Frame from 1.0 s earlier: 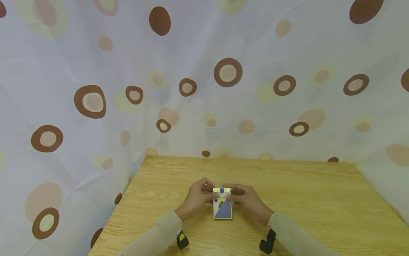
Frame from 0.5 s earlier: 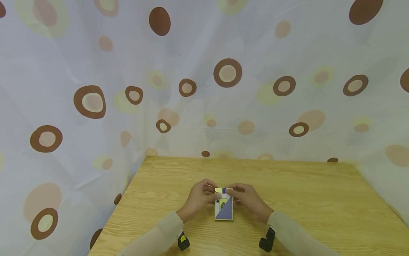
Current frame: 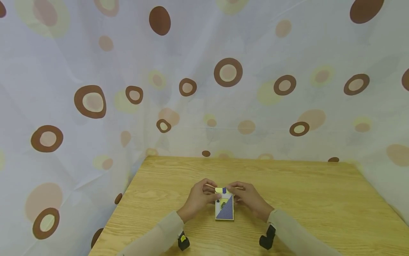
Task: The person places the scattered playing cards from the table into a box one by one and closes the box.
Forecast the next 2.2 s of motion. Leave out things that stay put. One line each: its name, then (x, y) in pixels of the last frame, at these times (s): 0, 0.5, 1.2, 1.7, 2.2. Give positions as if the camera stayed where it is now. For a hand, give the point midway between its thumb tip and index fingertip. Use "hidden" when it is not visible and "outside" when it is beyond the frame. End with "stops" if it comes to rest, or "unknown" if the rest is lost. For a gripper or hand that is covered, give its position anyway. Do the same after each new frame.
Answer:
left hand: (223, 188) (222, 186) (224, 195) (224, 195) (226, 202)
right hand: (231, 185) (229, 190) (231, 191) (232, 201) (234, 202)

